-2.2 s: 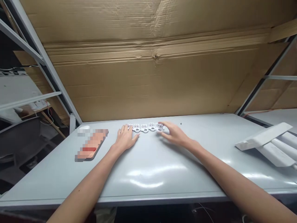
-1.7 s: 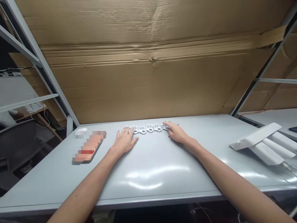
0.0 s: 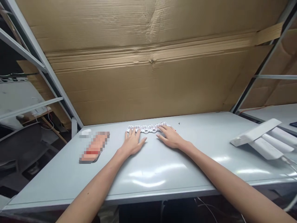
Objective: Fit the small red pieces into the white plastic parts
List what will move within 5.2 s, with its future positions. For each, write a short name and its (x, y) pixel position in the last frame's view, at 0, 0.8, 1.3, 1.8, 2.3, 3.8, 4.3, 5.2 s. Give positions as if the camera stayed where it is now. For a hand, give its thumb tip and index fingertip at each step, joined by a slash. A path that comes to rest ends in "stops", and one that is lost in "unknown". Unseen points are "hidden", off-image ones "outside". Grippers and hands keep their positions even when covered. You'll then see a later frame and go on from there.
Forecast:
right hand: (157, 135)/(156, 128) (156, 134)/(156, 129) (155, 135)/(155, 127) (151, 139)/(152, 129) (154, 139)/(151, 131) (153, 146)/(151, 141) (153, 146)/(151, 140) (162, 134)/(158, 133)

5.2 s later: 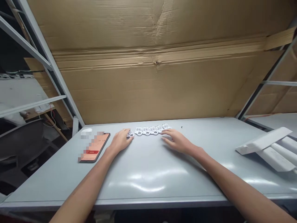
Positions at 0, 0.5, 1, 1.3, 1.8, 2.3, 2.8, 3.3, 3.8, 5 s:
white plastic part: (130, 133) (152, 145) (151, 145) (151, 144) (152, 145) (156, 146) (156, 146) (155, 146) (155, 146) hidden
small red piece: hidden hidden (165, 130) (164, 131) (164, 130) (159, 138) (158, 142) (157, 145) hidden hidden
left hand: (132, 136)/(132, 130) (154, 152)/(155, 139) (152, 151)/(152, 139) (153, 150)/(152, 140) (153, 151)/(152, 141) (155, 149)/(155, 143) stops
right hand: (164, 138)/(160, 136) (173, 137)/(173, 140) (165, 131)/(165, 133) (164, 133)/(163, 130) (164, 130)/(164, 131) (158, 137)/(158, 139) (157, 144)/(155, 147) (158, 142)/(155, 144) (157, 143)/(154, 146) (158, 145)/(156, 146)

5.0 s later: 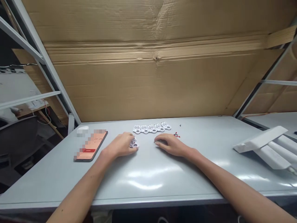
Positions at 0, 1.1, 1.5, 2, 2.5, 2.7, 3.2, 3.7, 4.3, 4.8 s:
white plastic part: (137, 129) (137, 129) (137, 131) (140, 139) (145, 142) stops
small red piece: hidden hidden hidden hidden hidden (166, 126) (161, 130) stops
right hand: (156, 143)/(154, 144) (155, 149)/(152, 143) (162, 138)/(159, 138) (174, 134)/(174, 136) (170, 127)/(170, 130) (166, 124)/(166, 127) (163, 131)/(161, 128) (163, 131)/(161, 130) stops

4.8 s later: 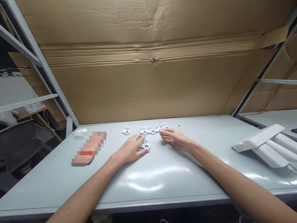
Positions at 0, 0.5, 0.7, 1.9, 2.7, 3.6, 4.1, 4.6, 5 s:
white plastic part: (146, 144) (146, 143) (146, 144) (148, 145) (153, 147) (149, 144) (138, 139) (134, 133) (135, 131)
left hand: (148, 150)/(147, 140) (148, 150)/(147, 140) (148, 150)/(147, 140) (150, 150)/(147, 145) (152, 151)/(150, 147) (151, 150)/(149, 141) (140, 144)/(139, 135) (135, 139)/(137, 140) (140, 141)/(140, 134)
right hand: (160, 133)/(159, 133) (161, 131)/(161, 131) (161, 131)/(161, 130) (158, 136)/(158, 137) (157, 146)/(153, 150) (156, 148)/(148, 145) (156, 147)/(149, 142) (156, 151)/(150, 145) (157, 153)/(150, 146)

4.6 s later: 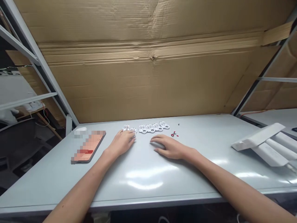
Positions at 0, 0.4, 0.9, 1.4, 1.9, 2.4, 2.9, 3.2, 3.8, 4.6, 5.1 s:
white plastic part: (143, 129) (143, 129) (143, 129) (143, 129) (143, 129) (143, 131) (146, 137) (148, 139) (150, 143) (152, 145) (149, 142)
small red piece: hidden hidden hidden hidden hidden (156, 135) (159, 129) (159, 130) (157, 131) hidden hidden
left hand: (134, 138)/(136, 139) (139, 140)/(139, 133) (140, 139)/(137, 131) (145, 142)/(143, 133) (149, 147)/(147, 135) (149, 149)/(149, 137) (148, 147)/(149, 138) (149, 150)/(150, 142) (149, 147)/(149, 140) (151, 148)/(152, 143) (147, 145)/(149, 140)
right hand: (155, 150)/(149, 144) (155, 151)/(149, 145) (157, 146)/(152, 142) (172, 133)/(172, 136) (171, 136)/(170, 139) (155, 136)/(155, 136) (160, 128)/(159, 130) (161, 129)/(159, 130) (159, 131)/(156, 132) (155, 143)/(152, 144) (158, 139)/(153, 140)

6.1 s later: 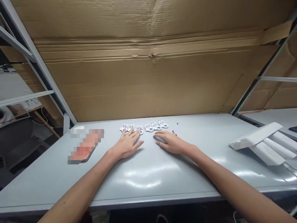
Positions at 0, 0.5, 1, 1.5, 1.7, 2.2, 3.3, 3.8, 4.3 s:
white plastic part: (149, 128) (148, 127) (145, 138) stops
small red piece: hidden hidden hidden hidden hidden (159, 133) hidden (159, 128) (159, 127)
left hand: (144, 142)/(142, 134) (145, 145)/(144, 136) (146, 145)/(147, 139) stops
right hand: (157, 143)/(152, 141) (152, 142)/(148, 131) (156, 144)/(148, 143) (174, 133)/(172, 137) (174, 133)/(172, 137) (157, 128)/(157, 131) (163, 151)/(164, 152) (159, 127)/(158, 130) (159, 129)/(158, 126)

